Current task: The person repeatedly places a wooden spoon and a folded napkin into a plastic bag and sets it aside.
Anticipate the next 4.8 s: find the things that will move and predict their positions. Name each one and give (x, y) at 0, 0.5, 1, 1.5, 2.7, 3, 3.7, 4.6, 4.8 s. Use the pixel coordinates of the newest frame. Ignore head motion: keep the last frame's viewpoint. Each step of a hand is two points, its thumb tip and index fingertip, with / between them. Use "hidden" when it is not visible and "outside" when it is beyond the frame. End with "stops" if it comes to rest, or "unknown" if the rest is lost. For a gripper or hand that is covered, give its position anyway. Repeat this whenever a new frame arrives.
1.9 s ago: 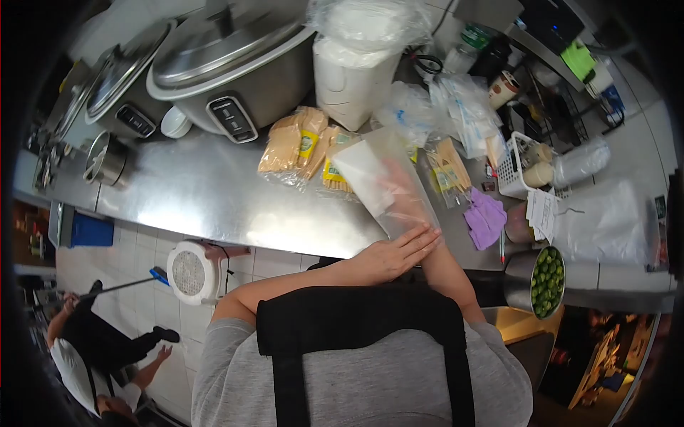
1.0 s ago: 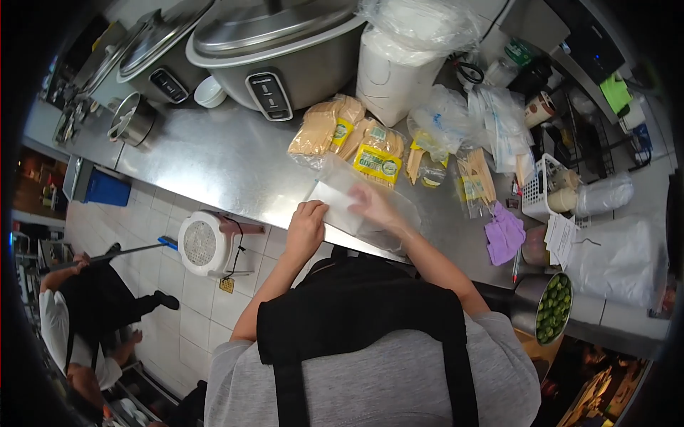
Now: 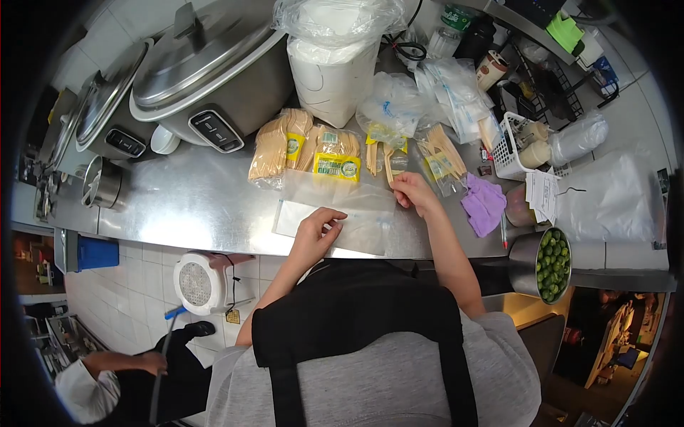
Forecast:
wooden spoon: (389, 171) (379, 191) (353, 220) (353, 214) (378, 207) (368, 211) (383, 196) (399, 235) (384, 216)
wooden fork: hidden hidden (449, 161) (452, 187) (379, 209) (368, 213) (383, 197) (400, 237) (385, 217)
left hand: (339, 225)/(343, 217) (362, 199)/(372, 194) (343, 195)/(356, 188) (341, 187)/(360, 183) (368, 173)/(388, 174) (360, 163)/(369, 162) (371, 154)/(379, 151) (377, 233)/(371, 231) (382, 239)/(389, 227)
right hand: (390, 184)/(394, 188) (395, 219)/(396, 222) (453, 174)/(456, 175) (466, 196)/(466, 198) (387, 232)/(389, 230) (375, 229)/(368, 211) (395, 221)/(388, 212) (425, 248)/(419, 252) (406, 228)/(401, 232)

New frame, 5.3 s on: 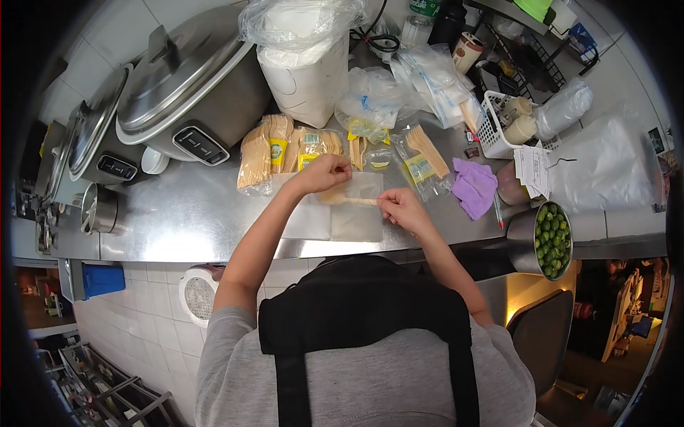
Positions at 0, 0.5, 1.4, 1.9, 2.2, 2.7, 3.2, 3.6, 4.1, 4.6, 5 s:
clear plastic bag with blue print: (333, 208) (343, 167) (374, 160) (384, 214) (381, 215) (385, 211) (384, 211) (365, 212) (361, 191) (397, 160) (387, 203)
folded white napkin: (307, 221) (312, 184) (342, 165) (358, 209) (358, 218) (347, 213) (340, 222) (334, 231) (343, 212) (386, 172) (389, 194)
wooden spoon: (348, 200) hidden hidden hidden hidden hidden hidden (343, 241) (358, 219) hidden hidden
wooden fork: (351, 200) hidden hidden hidden hidden hidden hidden (347, 237) (362, 215) hidden hidden
left hand: (350, 175)/(347, 176) (322, 140)/(320, 146) (312, 176)/(318, 168) (332, 227)/(334, 228) (328, 219)/(326, 223) (370, 236)/(382, 211) (368, 220)/(374, 206) (334, 229)/(334, 234) (341, 207)/(351, 210) (378, 184)/(384, 164) (370, 234)/(372, 231)
right hand: (379, 200)/(377, 205) (405, 185)/(402, 173) (448, 150)/(447, 148) (436, 211)/(435, 216) (434, 199)/(434, 205) (435, 194)/(437, 200) (380, 220)/(380, 206) (436, 179)/(434, 177) (398, 162)/(397, 146) (405, 169)/(405, 162) (397, 239)/(398, 235)

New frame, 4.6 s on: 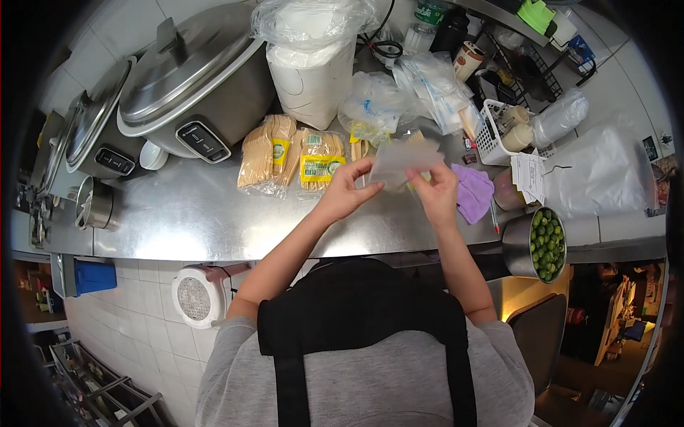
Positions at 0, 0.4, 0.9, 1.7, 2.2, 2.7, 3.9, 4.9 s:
clear plastic bag with blue print: (404, 162) (388, 206) (379, 214) (382, 192) (389, 178) (353, 185) (322, 191) (336, 189)
folded white napkin: (393, 173) (390, 197) (379, 209) (381, 188) (388, 178) (353, 172) (316, 176) (328, 176)
left hand: (382, 185)/(390, 166) (370, 236)/(372, 233) (361, 198)/(387, 212) (371, 206)/(384, 212) (366, 234)/(368, 234) (348, 185)/(341, 203) (311, 189)/(318, 206) (323, 185)/(324, 214)
right hand: (409, 172)/(409, 165) (397, 241)/(398, 237) (397, 219)/(398, 224) (385, 188)/(377, 188) (395, 165)/(385, 168) (376, 171)/(373, 170) (552, 14)/(549, 16) (338, 180)/(336, 142)

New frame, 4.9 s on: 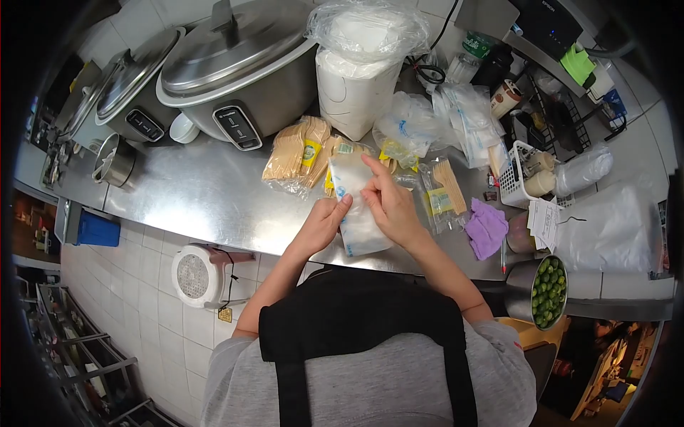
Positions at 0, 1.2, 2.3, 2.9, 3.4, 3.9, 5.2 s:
clear plastic bag with blue print: (358, 201) (469, 121) stops
clear plastic bag with blue print: hidden hidden hidden (409, 128) (419, 133) (420, 189) (319, 239)
left hand: (349, 195)/(343, 223) (329, 224)/(328, 203) (326, 229)/(327, 212) (312, 229)/(312, 214) (323, 234)/(324, 219) (350, 229)/(337, 187) (295, 233)/(292, 237)
right hand: (365, 193)/(370, 156) (505, 141)/(503, 140) (440, 119)/(446, 127) (419, 149)/(423, 148) (452, 155)/(451, 153) (435, 188)/(425, 193) (347, 213)/(351, 216)

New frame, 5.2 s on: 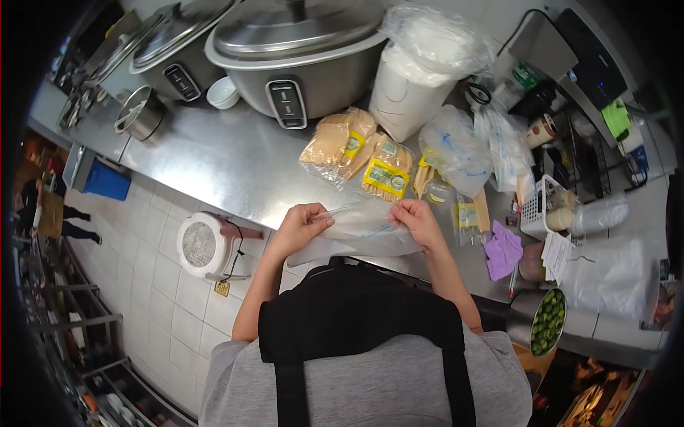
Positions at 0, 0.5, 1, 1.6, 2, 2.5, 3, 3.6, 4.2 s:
clear plastic bag with blue print: (355, 232) (354, 232) (401, 244) (397, 238) (360, 225) (311, 218) (311, 208) (315, 203) (304, 161)
left hand: (332, 221)/(327, 225) (327, 224)/(323, 228) (367, 227)/(362, 231) (363, 224)/(358, 228) (330, 217)/(327, 214) (327, 198)/(321, 199) (332, 199)/(342, 184) (292, 184)/(291, 174) (249, 174)/(272, 134)
right hand: (388, 212)/(391, 216) (390, 201)/(392, 210) (442, 219)/(447, 216) (500, 213)/(502, 211) (402, 203)/(407, 205) (336, 207)/(349, 203) (338, 175)/(345, 168) (323, 175)/(317, 160) (354, 148)/(348, 123)

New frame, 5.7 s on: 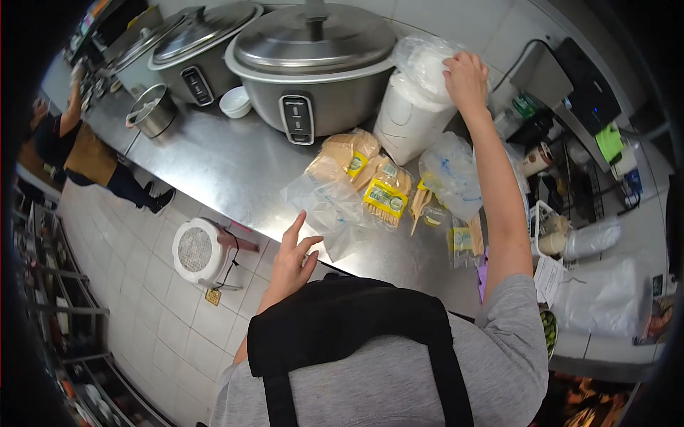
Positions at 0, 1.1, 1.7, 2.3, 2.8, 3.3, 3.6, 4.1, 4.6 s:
clear plastic bag with blue print: (329, 211) (329, 211) (329, 211) (335, 201) (329, 214) (317, 206) (322, 215) (303, 218) (297, 219)
folded white napkin: hidden hidden (419, 187) (375, 247) (352, 216) (353, 227) (336, 218) (321, 226) (315, 231)
left hand: (315, 254)/(320, 239) (311, 246)/(315, 231) (348, 261)/(356, 254) (347, 223)/(365, 200) (363, 250)/(390, 223) (324, 233)/(339, 203) (354, 245)/(371, 219) (337, 248)/(349, 219) (332, 255)/(343, 229)
right hand: (447, 72)/(446, 64) (450, 73)/(450, 70) (438, 194)/(437, 188) (386, 257)/(380, 238) (369, 217)/(364, 202) (364, 236)/(353, 208) (356, 218)/(347, 203) (336, 219)/(325, 215) (338, 231)/(329, 227)

